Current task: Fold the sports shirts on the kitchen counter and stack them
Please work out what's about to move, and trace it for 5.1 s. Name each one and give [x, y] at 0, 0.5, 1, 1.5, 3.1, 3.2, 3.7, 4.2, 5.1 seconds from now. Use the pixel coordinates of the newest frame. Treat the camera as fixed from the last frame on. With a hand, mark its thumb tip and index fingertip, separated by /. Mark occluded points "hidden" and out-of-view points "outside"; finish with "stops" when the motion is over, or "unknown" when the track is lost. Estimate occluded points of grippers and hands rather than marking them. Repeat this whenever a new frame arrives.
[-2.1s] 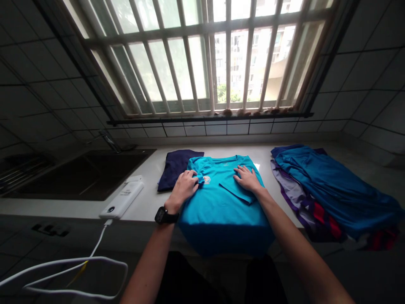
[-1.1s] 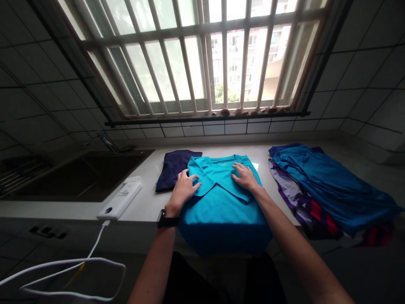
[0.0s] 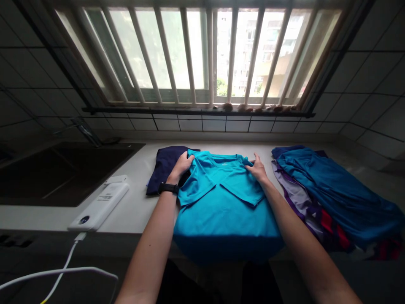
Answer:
turquoise sports shirt with white print: [225, 201] [227, 204] [227, 206] [234, 236] [240, 202] [240, 201] [241, 205] [238, 214] [233, 210]
left hand: [195, 158]/[193, 159] [200, 162]/[195, 162] [202, 165]/[198, 156] [197, 235]/[199, 239] [216, 173]/[225, 169] [216, 166]/[224, 161] [188, 187]/[200, 173] [203, 210]/[209, 200] [202, 181]/[197, 180]
right hand: [246, 165]/[253, 153] [248, 166]/[247, 166] [247, 160]/[248, 154] [271, 222]/[269, 221] [256, 174]/[247, 171] [256, 164]/[251, 164] [284, 188]/[300, 193] [269, 205]/[262, 193] [257, 184]/[259, 183]

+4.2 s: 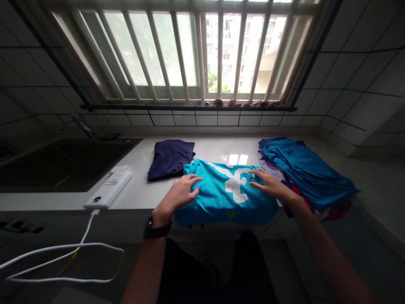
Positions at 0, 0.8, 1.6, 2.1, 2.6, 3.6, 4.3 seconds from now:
turquoise sports shirt with white print: [225, 193] [223, 192] [222, 192] [214, 191] [220, 184] [215, 184] [219, 189]
left hand: [196, 190]/[201, 184] [196, 169]/[191, 169] [195, 172]/[187, 173] [186, 175]/[183, 171] [192, 170]/[184, 162] [190, 219]/[200, 198] [182, 215]/[192, 210]
right hand: [250, 184]/[246, 176] [243, 170]/[246, 169] [235, 170]/[235, 167] [214, 160]/[213, 159] [237, 169]/[239, 162] [256, 214]/[251, 212] [261, 211]/[258, 209]

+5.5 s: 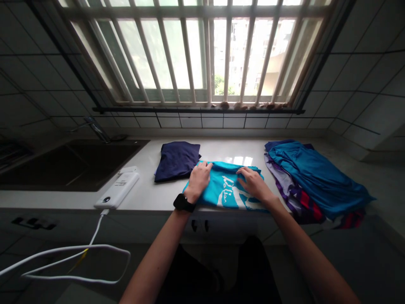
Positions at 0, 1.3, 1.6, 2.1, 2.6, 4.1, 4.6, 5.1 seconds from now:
turquoise sports shirt with white print: [227, 186] [230, 184] [230, 183] [231, 186] [231, 184] [232, 184] [205, 162] [173, 161]
left hand: [207, 170]/[211, 166] [201, 169]/[209, 168] [210, 173]/[214, 172] [212, 175]/[209, 168] [213, 199]/[220, 188] [223, 187]/[213, 174] [190, 165]/[183, 162] unknown
right hand: [240, 176]/[236, 173] [249, 172]/[242, 173] [240, 174]/[236, 175] [250, 165]/[250, 168] [250, 198]/[243, 182] [243, 181]/[250, 168] [215, 154]/[216, 142] [179, 163]/[178, 156]

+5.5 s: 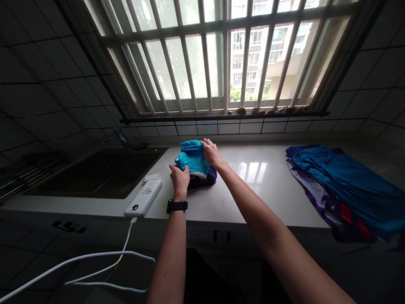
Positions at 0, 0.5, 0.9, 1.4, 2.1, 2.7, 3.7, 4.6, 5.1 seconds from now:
turquoise sports shirt with white print: [194, 159] [195, 163] [197, 164] [201, 162] stops
blue sports shirt with chest logos: [348, 186] [348, 186] [348, 186] [351, 176] [240, 164] [243, 178] [253, 193] [249, 180] [255, 176]
left hand: [186, 168]/[178, 166] [198, 168]/[198, 160] [200, 168]/[198, 161] [211, 171]/[214, 166] [210, 174]/[214, 168] [219, 168]/[221, 164] [235, 156]/[237, 161] [222, 148]/[221, 152] [243, 179]/[245, 169]
right hand: [207, 150]/[199, 144] [196, 172]/[195, 160] [217, 181]/[212, 178] [330, 179]/[333, 179] [273, 132]/[275, 137] [266, 160]/[267, 156] [249, 167]/[249, 173] [275, 149]/[274, 146] [272, 148]/[270, 151]

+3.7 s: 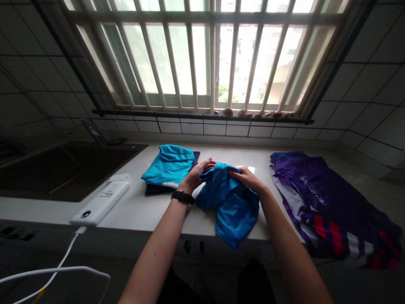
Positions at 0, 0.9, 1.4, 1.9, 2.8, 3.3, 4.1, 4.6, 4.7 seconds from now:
blue sports shirt with chest logos: [230, 201] [227, 187] [234, 183] [235, 185] [213, 176] [215, 195] [220, 188] [225, 177] [224, 177]
left hand: [214, 159]/[217, 165] [199, 150]/[199, 154] [219, 185]/[223, 175] [204, 163]/[202, 165] [156, 136]/[154, 136] [187, 177]/[184, 176] [190, 164]/[183, 168] [204, 198]/[206, 194] [203, 194]/[205, 190]
right hand: [227, 172]/[229, 179] [257, 154]/[257, 151] [253, 153]/[251, 156] [251, 161]/[252, 164] [255, 143]/[264, 144] [274, 185]/[262, 176] [269, 161]/[265, 161] [237, 209]/[232, 203] [236, 205]/[231, 196]

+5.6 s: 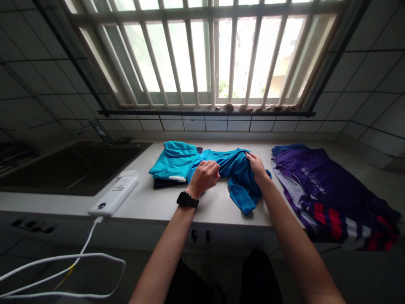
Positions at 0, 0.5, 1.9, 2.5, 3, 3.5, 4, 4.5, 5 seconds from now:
blue sports shirt with chest logos: [232, 172] [231, 171] [231, 171] [249, 175] [233, 205] [224, 198] [229, 198] stops
left hand: [215, 171]/[217, 172] [209, 173]/[214, 171] [189, 147]/[195, 149] [208, 182]/[214, 178] [204, 173]/[203, 176] [190, 171]/[188, 165] [202, 162]/[203, 158] [211, 166]/[216, 160] [213, 167]/[212, 165]
right hand: [241, 154]/[237, 153] [228, 187]/[225, 180] [264, 163]/[256, 162] [296, 141]/[298, 141] [279, 170]/[269, 173] [238, 166]/[239, 161] [244, 166]/[241, 160] [241, 168]/[242, 163] [269, 168]/[267, 161]

